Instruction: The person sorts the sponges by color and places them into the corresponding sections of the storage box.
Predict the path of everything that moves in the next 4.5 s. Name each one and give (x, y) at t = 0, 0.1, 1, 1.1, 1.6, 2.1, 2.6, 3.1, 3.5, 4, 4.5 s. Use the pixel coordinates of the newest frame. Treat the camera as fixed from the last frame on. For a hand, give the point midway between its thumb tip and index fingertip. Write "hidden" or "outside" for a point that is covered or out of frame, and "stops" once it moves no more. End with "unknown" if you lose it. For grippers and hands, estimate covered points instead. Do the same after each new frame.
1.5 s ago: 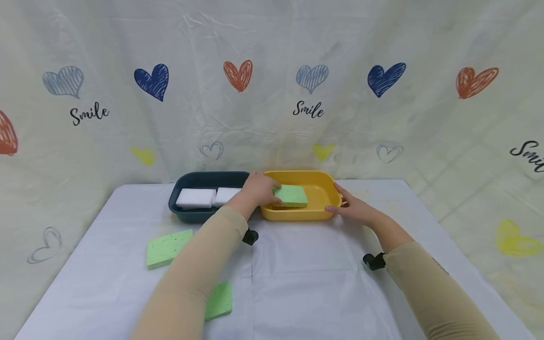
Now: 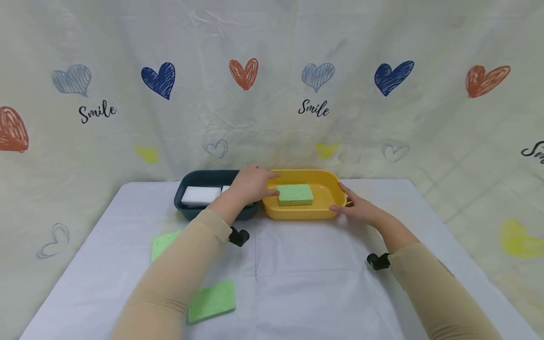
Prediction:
green sponge: (166, 246) (166, 246) (166, 246) (166, 246) (166, 246) (179, 246) (178, 245) (186, 231) (207, 223) (229, 211) (256, 196)
left hand: (288, 186) (285, 185) (212, 218) (204, 222) (179, 243) (169, 253) (169, 253) (174, 236) (194, 227) (217, 214) (246, 200)

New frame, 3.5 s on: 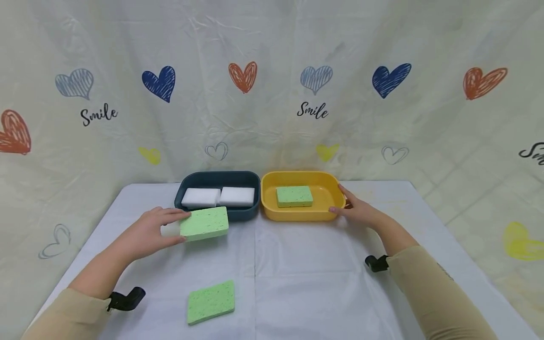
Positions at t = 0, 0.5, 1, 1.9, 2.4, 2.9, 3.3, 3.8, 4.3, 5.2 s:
green sponge: (204, 224) (226, 212) (253, 198) (309, 189) (317, 189) stops
left hand: (193, 228) (216, 215) (245, 201) (303, 190) (313, 190) (315, 191) (316, 189) (306, 183) (289, 183) (245, 237)

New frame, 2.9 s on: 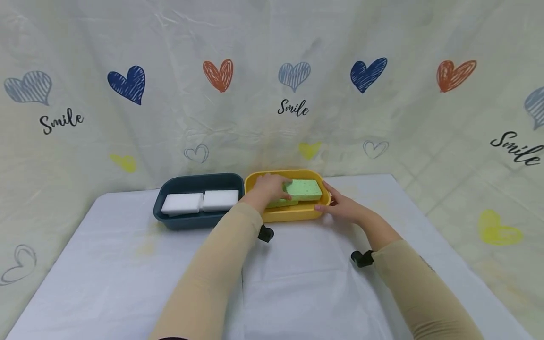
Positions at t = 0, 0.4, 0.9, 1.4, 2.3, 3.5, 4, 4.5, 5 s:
green sponge: (197, 314) (197, 314) (197, 314) (197, 314) (197, 314) (196, 315) (196, 310) (196, 308) (210, 280)
left hand: (300, 190) (301, 187) (290, 182) (272, 183) (230, 242) (213, 316) (210, 310) (211, 307) (223, 278)

